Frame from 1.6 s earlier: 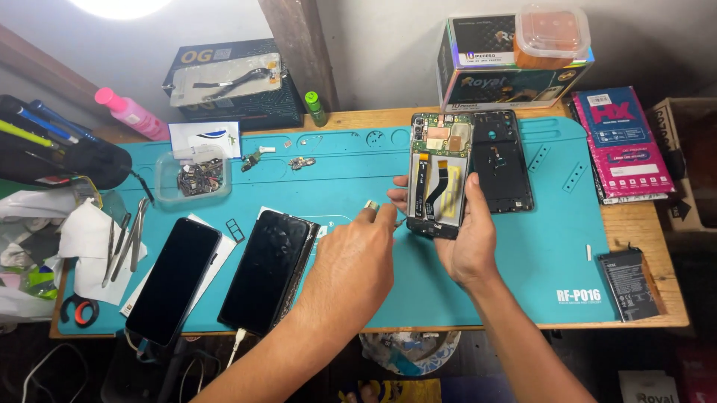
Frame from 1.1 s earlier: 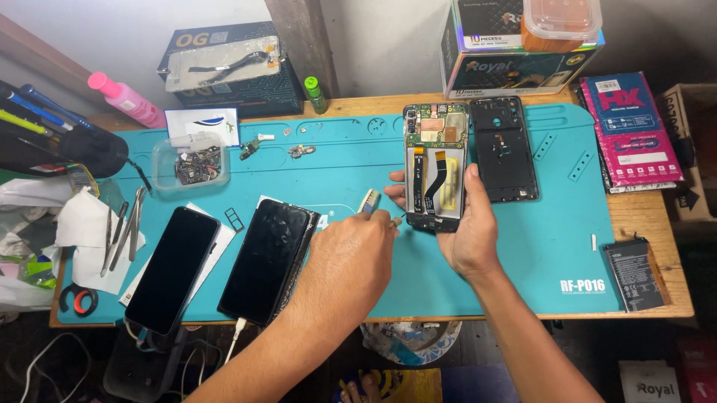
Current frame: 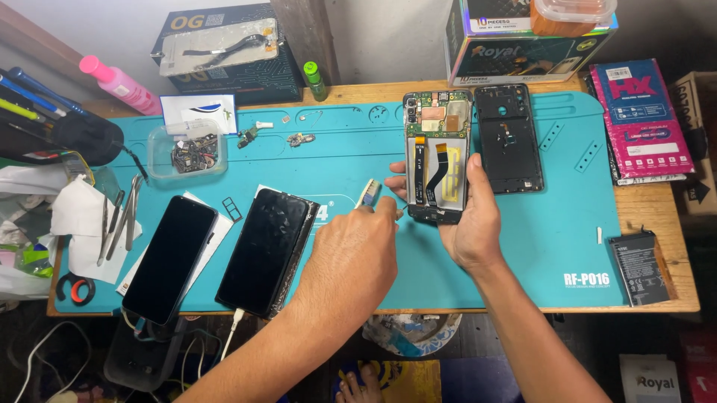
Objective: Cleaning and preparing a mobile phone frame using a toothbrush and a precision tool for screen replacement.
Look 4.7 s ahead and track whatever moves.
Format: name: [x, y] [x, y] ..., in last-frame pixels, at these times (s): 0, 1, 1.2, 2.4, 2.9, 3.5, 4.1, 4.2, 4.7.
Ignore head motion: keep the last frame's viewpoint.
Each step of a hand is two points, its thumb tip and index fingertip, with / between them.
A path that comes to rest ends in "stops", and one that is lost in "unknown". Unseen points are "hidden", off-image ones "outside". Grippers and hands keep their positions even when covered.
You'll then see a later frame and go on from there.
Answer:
gold precision screwdriver: [395, 216] [346, 193] [357, 187] [347, 206] stops
left hand: [385, 228]/[383, 221] [344, 200]/[337, 203] [341, 195]/[343, 193] [444, 224]/[444, 218] [420, 221]/[424, 208] [428, 213]/[436, 211] [429, 226]/[434, 214] [426, 228]/[432, 214] [450, 230]/[457, 228]
right hand: [475, 155]/[418, 147] [478, 153]/[416, 143] [472, 154]/[413, 143] [478, 155]/[412, 157] [489, 155]/[428, 147] [490, 157]/[427, 151] [485, 159]/[432, 147] [483, 161]/[432, 148] [484, 160]/[421, 164]

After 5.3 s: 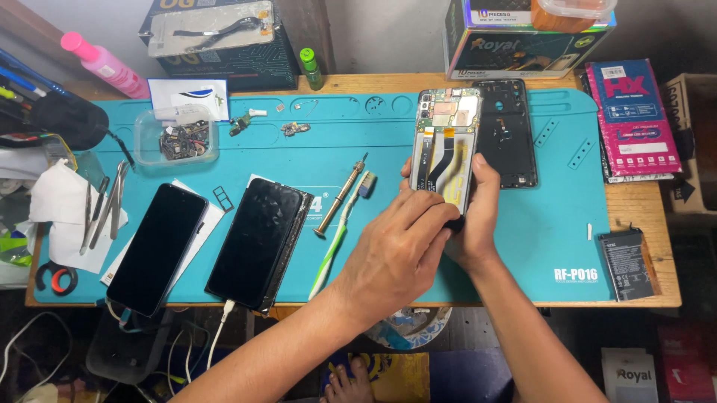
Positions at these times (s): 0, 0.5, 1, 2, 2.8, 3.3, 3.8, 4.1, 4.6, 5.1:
left hand: [445, 226]/[459, 214] [436, 226]/[444, 216] [441, 222]/[450, 215] [446, 234]/[445, 216] [124, 200]/[122, 201] [114, 200]/[122, 187] [97, 198]/[104, 184] [109, 198]/[117, 196] [110, 194]/[104, 185] [111, 210]/[123, 191]
right hand: [481, 154]/[417, 157] [482, 151]/[421, 151] [478, 157]/[416, 153] [478, 157]/[423, 148] [474, 156]/[423, 138] stops

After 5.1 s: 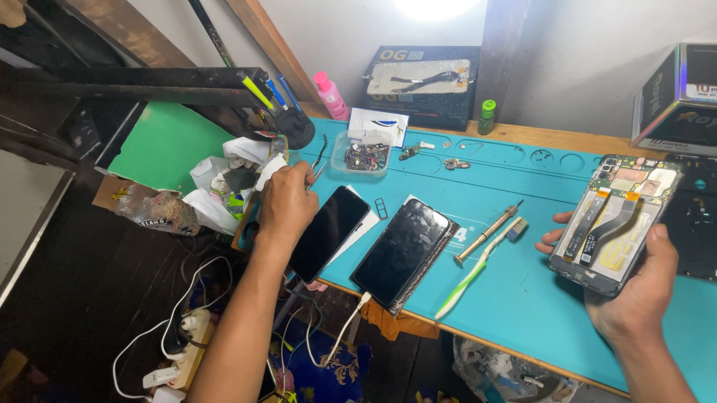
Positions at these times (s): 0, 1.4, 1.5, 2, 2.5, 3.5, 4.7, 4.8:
opened phone frame with exposed circuit board: [615, 225] [614, 224] [614, 224] [616, 223] [610, 223] [643, 261] [596, 299] [595, 299]
curved silver tweezers: hidden hidden hidden [301, 174] [299, 152] [513, 213] [521, 255] [520, 255]
left hand: [297, 195]/[308, 183] [291, 187]/[304, 183] [300, 193]/[303, 182] [287, 187]/[290, 182] [285, 161]/[288, 147] [539, 212]/[536, 220] [537, 250]/[524, 263] [537, 252]/[523, 265]
right hand: [654, 225]/[585, 199] [653, 225]/[585, 198] [653, 224]/[582, 199] [655, 223]/[586, 198] [656, 225]/[576, 205] outside [634, 242]/[554, 223] [634, 242]/[553, 223]

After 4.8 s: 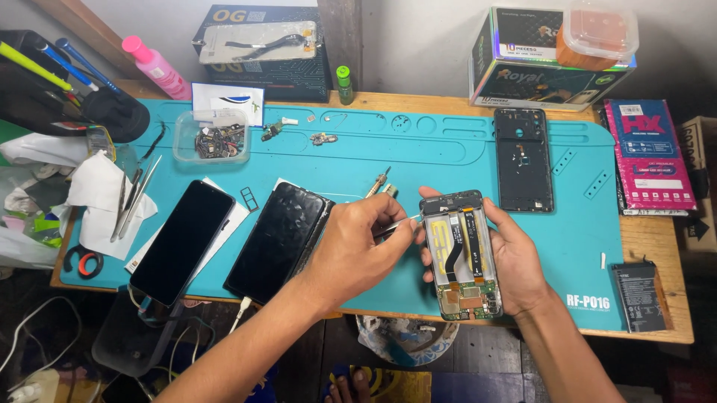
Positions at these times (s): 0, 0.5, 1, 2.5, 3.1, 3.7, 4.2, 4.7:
opened phone frame with exposed circuit board: [460, 255] [460, 256] [458, 257] [464, 257] [466, 259] [467, 261] [466, 268] [472, 275]
curved silver tweezers: [390, 231] [394, 228] [394, 229] [391, 224] [408, 228] [397, 230] [414, 236] [423, 241]
left hand: [408, 222]/[399, 237] [408, 227]/[396, 228] [404, 228]/[389, 227] [410, 225]/[395, 232] [417, 230]/[398, 232] [416, 230]/[402, 230] [424, 240]/[398, 245] [412, 244]/[409, 246]
right hand: [482, 198]/[420, 190] [482, 199]/[418, 193] [478, 202]/[415, 198] [487, 200]/[421, 194] [486, 199]/[421, 197] [485, 203]/[437, 195] [482, 208]/[431, 207] [447, 243]/[436, 217]

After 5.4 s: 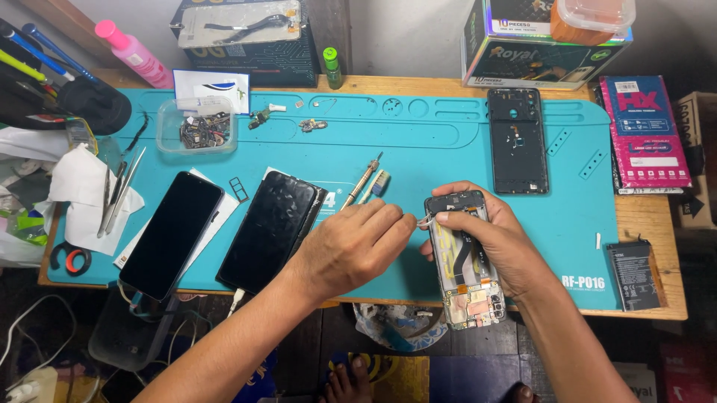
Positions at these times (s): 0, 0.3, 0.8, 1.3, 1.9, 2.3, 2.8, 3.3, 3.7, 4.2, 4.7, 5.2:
opened phone frame with exposed circuit board: [465, 259] [462, 259] [460, 259] [459, 257] [459, 259] [463, 259] [448, 259] [454, 257] [475, 253] [491, 241] [488, 240] [494, 240]
gold precision screwdriver: [356, 190] [356, 190] [356, 190] [356, 190] [356, 190] [356, 190] [356, 190] [360, 182] [363, 176] [367, 168] [431, 204] [449, 198]
curved silver tweezers: [418, 225] [417, 222] [396, 224] [395, 225] [404, 223] [420, 225] [383, 208] [371, 181] [364, 150] [342, 155] stops
left hand: [408, 223]/[404, 225] [405, 224]/[403, 224] [404, 224]/[407, 224] [402, 225]/[403, 226] [408, 222]/[405, 223] [410, 221]/[407, 228] [405, 212]/[406, 205] [374, 188]/[386, 169] [358, 172]/[362, 159] [358, 178]/[359, 170] [438, 207]/[444, 201] [446, 209]/[422, 228]
right hand: [437, 223]/[431, 197] [432, 222]/[429, 197] [426, 230]/[425, 199] [422, 224]/[423, 194] [424, 230]/[423, 200] [429, 231]/[425, 201] [413, 226]/[417, 195] [424, 224]/[425, 193] [469, 204]/[447, 177] [528, 173]/[455, 163] [521, 173]/[449, 160] [508, 175]/[448, 161]

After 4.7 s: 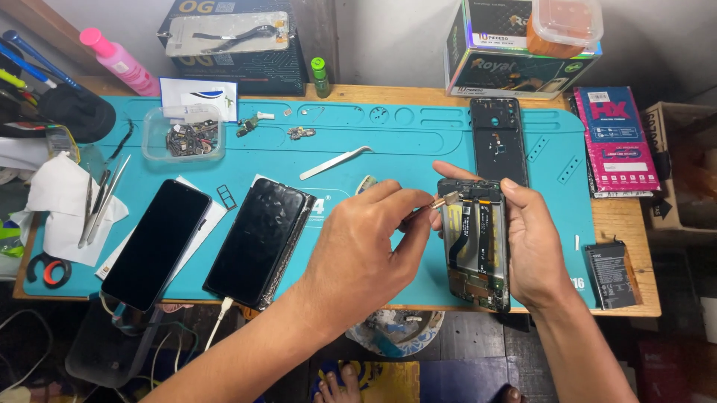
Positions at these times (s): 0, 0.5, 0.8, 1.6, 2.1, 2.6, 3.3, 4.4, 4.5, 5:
opened phone frame with exposed circuit board: [475, 244] [481, 243] [479, 243] [481, 244] [483, 246] [485, 244] [483, 248] [462, 254] stops
gold precision screwdriver: [420, 209] [438, 203] [436, 204] [434, 207] [437, 207] [423, 212] [333, 227] [377, 214] stops
left hand: [427, 212]/[433, 207] [434, 214]/[411, 233] [437, 214]/[410, 229] [435, 213]/[417, 219] [433, 210]/[410, 234] [427, 220]/[419, 205] [385, 216]/[366, 232] [423, 198]/[416, 209] [423, 200]/[415, 201] [422, 198]/[425, 200]
right hand: [505, 179]/[436, 167] [493, 181]/[436, 168] [491, 183]/[434, 167] [496, 181]/[438, 167] [495, 183]/[437, 166] [514, 175]/[445, 167] [513, 177]/[442, 173] [488, 184]/[420, 180] [488, 185]/[420, 181] [480, 187]/[414, 186]

